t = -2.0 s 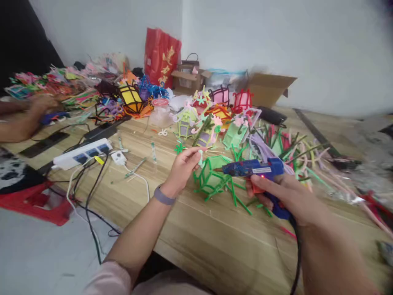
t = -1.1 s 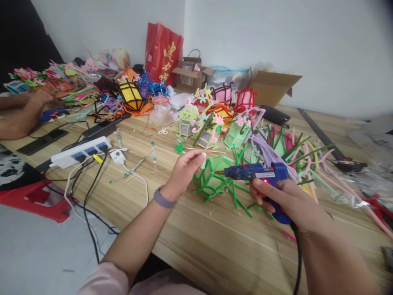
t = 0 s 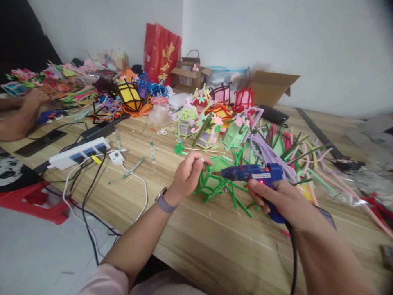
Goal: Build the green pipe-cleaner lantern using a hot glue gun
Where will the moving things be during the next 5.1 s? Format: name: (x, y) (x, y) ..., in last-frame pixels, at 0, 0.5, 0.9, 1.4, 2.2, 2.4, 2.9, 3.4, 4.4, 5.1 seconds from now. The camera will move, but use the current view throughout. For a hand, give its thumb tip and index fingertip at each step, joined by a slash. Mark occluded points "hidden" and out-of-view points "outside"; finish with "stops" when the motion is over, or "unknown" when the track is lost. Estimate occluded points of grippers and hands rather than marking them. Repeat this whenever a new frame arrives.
right hand: (242, 183)/(260, 202) (243, 183)/(261, 202) (243, 182)/(262, 204) (246, 179)/(253, 202) (247, 181)/(251, 203) (245, 181)/(253, 204) (245, 184)/(260, 206) (247, 183)/(261, 205) (246, 182)/(253, 203) (247, 183)/(258, 206)

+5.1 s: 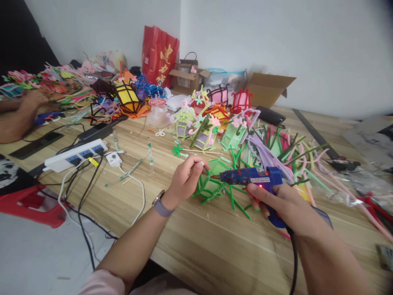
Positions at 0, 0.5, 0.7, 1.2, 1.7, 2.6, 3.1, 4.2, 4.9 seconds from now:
blue hot glue gun: (262, 179) (261, 180) (261, 180) (261, 180) (269, 177) (248, 237) hidden (237, 233) (237, 233)
short pale green pipe-cleaner piece: (202, 163) (202, 163) (202, 163) (202, 163) (202, 164) (202, 161) (212, 151) (220, 161) (221, 166)
left hand: (201, 163)/(207, 167) (201, 163)/(207, 168) (201, 163)/(207, 168) (202, 163)/(207, 167) (202, 163)/(207, 167) (208, 152)/(206, 155) (219, 152)/(214, 153) (222, 162)/(219, 163) (221, 167)/(220, 168)
right hand: (243, 185)/(256, 208) (244, 187)/(261, 209) (245, 187)/(262, 209) (244, 186)/(262, 209) (253, 180)/(259, 203) (247, 251)/(236, 240) unknown

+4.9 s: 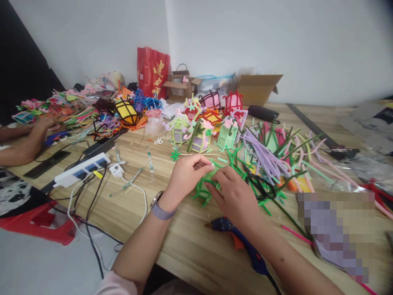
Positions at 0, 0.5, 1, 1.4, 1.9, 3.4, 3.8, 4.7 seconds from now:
green pipe-cleaner lantern: (208, 180) (207, 182) (208, 181) (208, 181) (208, 180) (195, 161) (177, 170) (203, 177)
short pale green pipe-cleaner piece: (212, 166) hidden hidden hidden hidden hidden hidden (197, 165)
short pale green pipe-cleaner piece: hidden hidden hidden hidden hidden hidden (197, 170) (214, 165)
left hand: (212, 167)/(212, 168) (211, 169)/(211, 169) (209, 170)/(210, 171) (209, 171)/(208, 172) (207, 172)/(207, 174) (200, 166)/(178, 130) (181, 175)/(166, 139) (203, 189)/(206, 154)
right hand: (207, 183)/(212, 183) (208, 183)/(212, 184) (209, 182)/(213, 184) (209, 183)/(213, 184) (209, 183)/(214, 184) (235, 192)/(233, 196) (204, 168)/(199, 169) (213, 170)/(213, 169)

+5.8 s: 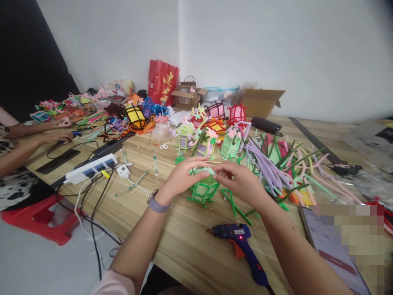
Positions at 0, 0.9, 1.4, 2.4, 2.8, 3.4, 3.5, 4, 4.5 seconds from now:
blue hot glue gun: (239, 234) (239, 235) (294, 217) (269, 187) (270, 188) stops
green pipe-cleaner lantern: (204, 185) (204, 183) (206, 177) (211, 179) stops
short pale green pipe-cleaner piece: (209, 171) (215, 168) (214, 178) (213, 194) stops
left hand: (210, 174)/(213, 168) (213, 167)/(212, 165) (207, 186)/(215, 183) (218, 190)/(216, 187) (220, 189)/(222, 185) stops
right hand: (213, 175)/(211, 175) (244, 255)/(245, 255) (282, 226)/(274, 222) (253, 193)/(254, 207) (254, 194)/(270, 217) (251, 195)/(260, 213) (252, 195)/(260, 213) (249, 195)/(267, 217) (249, 196)/(272, 221)

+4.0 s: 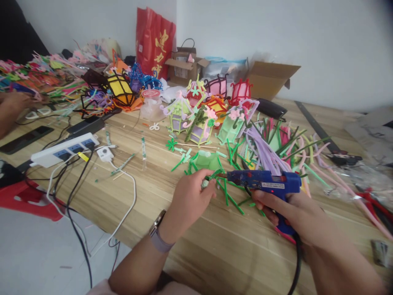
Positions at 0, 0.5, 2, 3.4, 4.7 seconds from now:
blue hot glue gun: (274, 185) (275, 186) (276, 187) (276, 187) (231, 219)
short pale green pipe-cleaner piece: (187, 156) (187, 155) (187, 156) (187, 155) (184, 166)
left hand: (215, 179)/(217, 175) (215, 180)/(218, 176) (216, 179)/(217, 176) (216, 180)/(217, 176) (213, 191)/(226, 187)
right hand: (249, 189)/(266, 213) (249, 191)/(271, 218) (248, 190)/(274, 221) (249, 191)/(273, 217) (236, 217)/(239, 215)

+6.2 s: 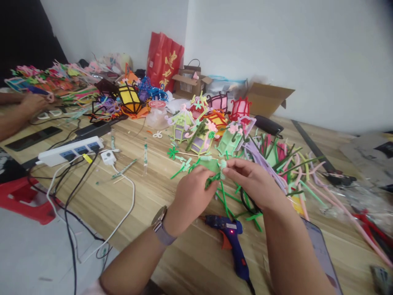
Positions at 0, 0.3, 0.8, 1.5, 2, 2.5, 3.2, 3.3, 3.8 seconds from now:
short pale green pipe-cleaner piece: (223, 166) (231, 162) (233, 166) (219, 165) (218, 165) (219, 166) (222, 165) (222, 165) (237, 159)
right hand: (221, 170)/(224, 174) (231, 166)/(231, 171) (230, 171)/(230, 175) (219, 169)/(220, 175) (216, 169)/(219, 175) (216, 170)/(219, 172) (219, 170)/(220, 172) (219, 170)/(220, 171) (231, 162)/(233, 163)

